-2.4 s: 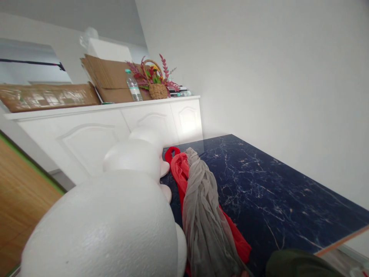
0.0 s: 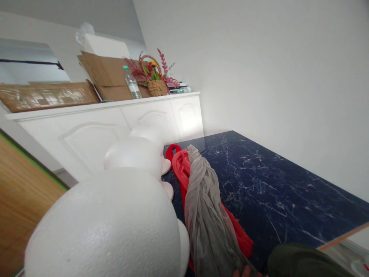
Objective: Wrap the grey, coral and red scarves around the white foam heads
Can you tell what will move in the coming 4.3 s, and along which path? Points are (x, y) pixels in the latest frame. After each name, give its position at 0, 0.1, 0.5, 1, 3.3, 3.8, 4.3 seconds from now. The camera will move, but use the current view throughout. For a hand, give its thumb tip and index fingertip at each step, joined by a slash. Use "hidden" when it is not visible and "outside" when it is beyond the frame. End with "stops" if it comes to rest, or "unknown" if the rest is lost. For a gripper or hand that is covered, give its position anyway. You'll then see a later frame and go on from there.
white foam head: (108, 228) (108, 228) (108, 228) (108, 228) (134, 229) (100, 250) (239, 148)

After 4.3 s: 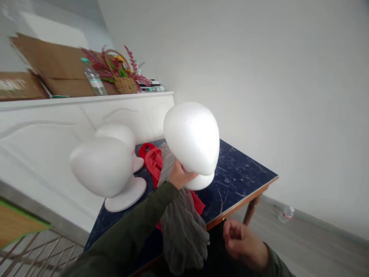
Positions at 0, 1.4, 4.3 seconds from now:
white foam head: (193, 142) (195, 152) (195, 152)
grey scarf: (181, 218) (173, 199) (204, 179)
left hand: (197, 171)/(182, 153) (158, 162)/(162, 162) (209, 199)/(216, 191)
right hand: (228, 248)/(226, 238) (201, 200)/(199, 199) unknown

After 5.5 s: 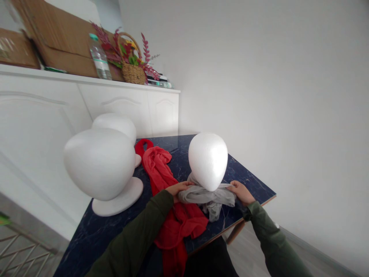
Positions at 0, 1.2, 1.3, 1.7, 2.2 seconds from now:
white foam head: (208, 162) (226, 134) (223, 134) (223, 137) (222, 136)
grey scarf: (209, 198) (217, 156) stops
right hand: (225, 187)/(227, 187) (222, 156)/(224, 156) (222, 155)/(223, 156) (226, 155)/(227, 158) (230, 169)/(230, 168)

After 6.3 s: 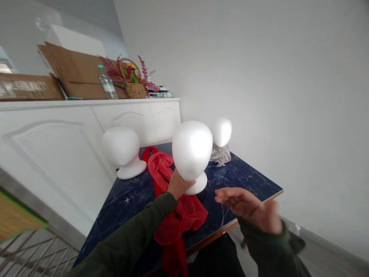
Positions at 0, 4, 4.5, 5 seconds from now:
coral scarf: (173, 202) (191, 184) (192, 185) (195, 186)
left hand: (193, 180)/(185, 166) (196, 190)/(197, 180) (194, 188)/(192, 190) (183, 174)/(184, 182)
right hand: (233, 186)/(221, 191) (193, 189)/(192, 189) (199, 186)/(197, 186) (206, 182)/(206, 186)

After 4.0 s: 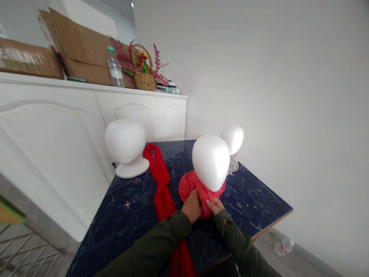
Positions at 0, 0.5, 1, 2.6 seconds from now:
white foam head: (211, 164) (211, 164) (211, 164) (251, 155)
coral scarf: (200, 192) (201, 194) (203, 196) (239, 178)
left hand: (207, 201)/(209, 190) (205, 199)/(202, 201) (194, 181)/(194, 190) (206, 211)/(207, 203)
right hand: (205, 200)/(202, 199) (211, 197)/(207, 196) (218, 192)/(215, 196) (254, 176)/(254, 175)

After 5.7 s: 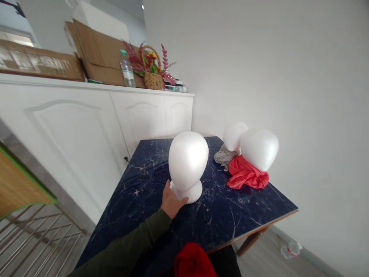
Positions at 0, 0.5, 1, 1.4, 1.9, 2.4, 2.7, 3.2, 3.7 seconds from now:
red scarf: hidden (209, 274) (209, 208) (197, 201) (193, 176) (208, 194) (204, 200) (193, 215) (186, 216)
left hand: (185, 199)/(170, 181) (207, 269)/(209, 273) (147, 221)/(157, 223) (138, 188)/(146, 188) (35, 182)/(78, 145) (148, 158)/(148, 154) (152, 201)/(163, 196) (188, 214)/(192, 206) (188, 217)/(191, 211)

